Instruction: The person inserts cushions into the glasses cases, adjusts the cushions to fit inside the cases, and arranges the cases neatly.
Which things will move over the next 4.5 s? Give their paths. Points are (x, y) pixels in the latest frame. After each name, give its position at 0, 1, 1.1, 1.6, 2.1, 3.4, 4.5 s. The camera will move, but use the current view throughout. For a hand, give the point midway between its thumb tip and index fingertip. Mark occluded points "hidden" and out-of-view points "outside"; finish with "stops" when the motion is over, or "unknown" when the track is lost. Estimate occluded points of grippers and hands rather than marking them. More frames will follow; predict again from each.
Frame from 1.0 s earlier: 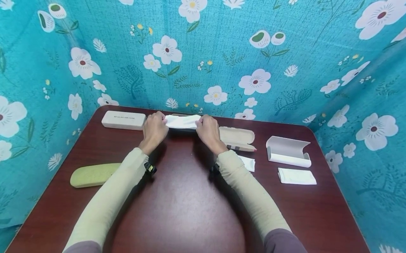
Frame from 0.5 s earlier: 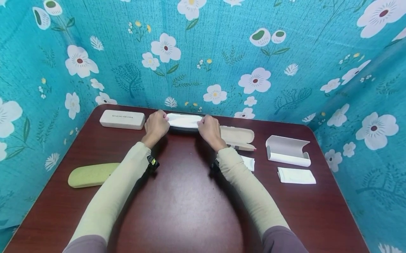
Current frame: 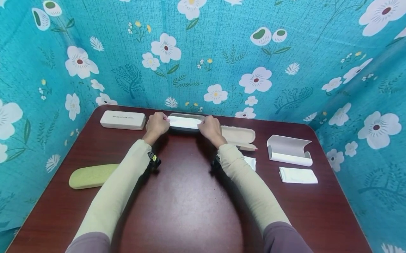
left hand: (171, 121) (173, 123) (173, 121) (178, 111) (187, 120) (182, 131) (191, 145)
right hand: (206, 126) (203, 130) (203, 127) (200, 113) (194, 123) (192, 134) (193, 145)

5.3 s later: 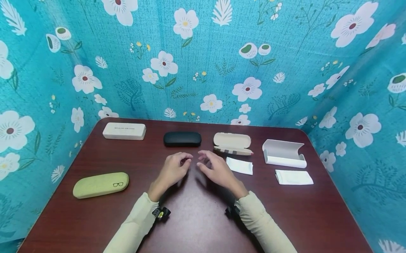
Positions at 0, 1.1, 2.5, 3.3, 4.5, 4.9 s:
left hand: (195, 159) (205, 163) (228, 165) stops
right hand: (201, 159) (218, 167) (256, 165) (255, 170) (251, 172) (250, 170)

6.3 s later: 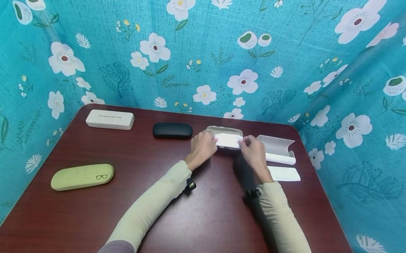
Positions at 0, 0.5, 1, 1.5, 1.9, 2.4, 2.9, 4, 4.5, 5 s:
plaid glasses case: (225, 136) (225, 136) (225, 136) (225, 136) (225, 136) (229, 139) (229, 139) (227, 141) stops
left hand: (217, 141) (215, 138) (216, 141) (214, 145) (215, 141) (215, 131) (229, 128) (229, 140) (228, 143) (227, 145)
right hand: (245, 141) (242, 139) (241, 144) (239, 149) (241, 146) (243, 137) (231, 137) (231, 143) stops

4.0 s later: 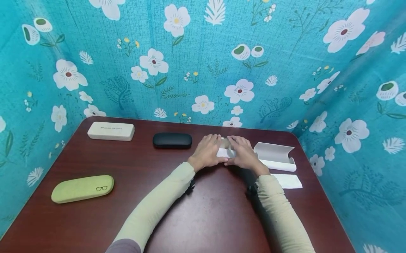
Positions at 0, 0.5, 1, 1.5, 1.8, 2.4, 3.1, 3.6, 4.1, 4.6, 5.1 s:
left hand: (227, 147) (227, 150) (226, 152) (225, 153) (223, 153) (221, 157) (218, 156) (219, 163) (228, 177) (240, 184) (253, 188)
right hand: (230, 150) (230, 152) (230, 153) (230, 154) (231, 153) (229, 158) (227, 155) (221, 168) (230, 179) (249, 181) (273, 177)

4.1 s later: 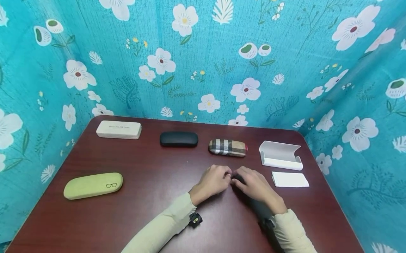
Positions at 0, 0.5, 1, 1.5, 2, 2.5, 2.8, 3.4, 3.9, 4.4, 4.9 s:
folded white cloth cushion: (290, 179) (290, 179) (290, 179) (287, 179) (288, 178) (291, 179) (293, 180) (292, 179) (291, 178) (291, 180) (291, 169)
left hand: (234, 175) (247, 183) (260, 186) (267, 186) (271, 183) (281, 184) (283, 186) (282, 185) (281, 185) (278, 181) (278, 168)
right hand: (236, 177) (255, 180) (279, 175) (301, 175) (310, 178) (311, 179) (310, 180) (311, 183) (307, 185) (308, 182) (313, 169)

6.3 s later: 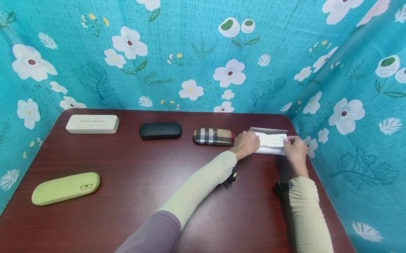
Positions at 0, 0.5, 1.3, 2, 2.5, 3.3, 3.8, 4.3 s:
white folding glasses case: (270, 142) (270, 142) (270, 142) (270, 143) (270, 144) (266, 148) (263, 150) hidden
left hand: (259, 140) (260, 140) (257, 145) (257, 130) (268, 137) (264, 145) (262, 154) unknown
right hand: (291, 140) (289, 140) (285, 145) (293, 130) (272, 138) (269, 148) (269, 151) unknown

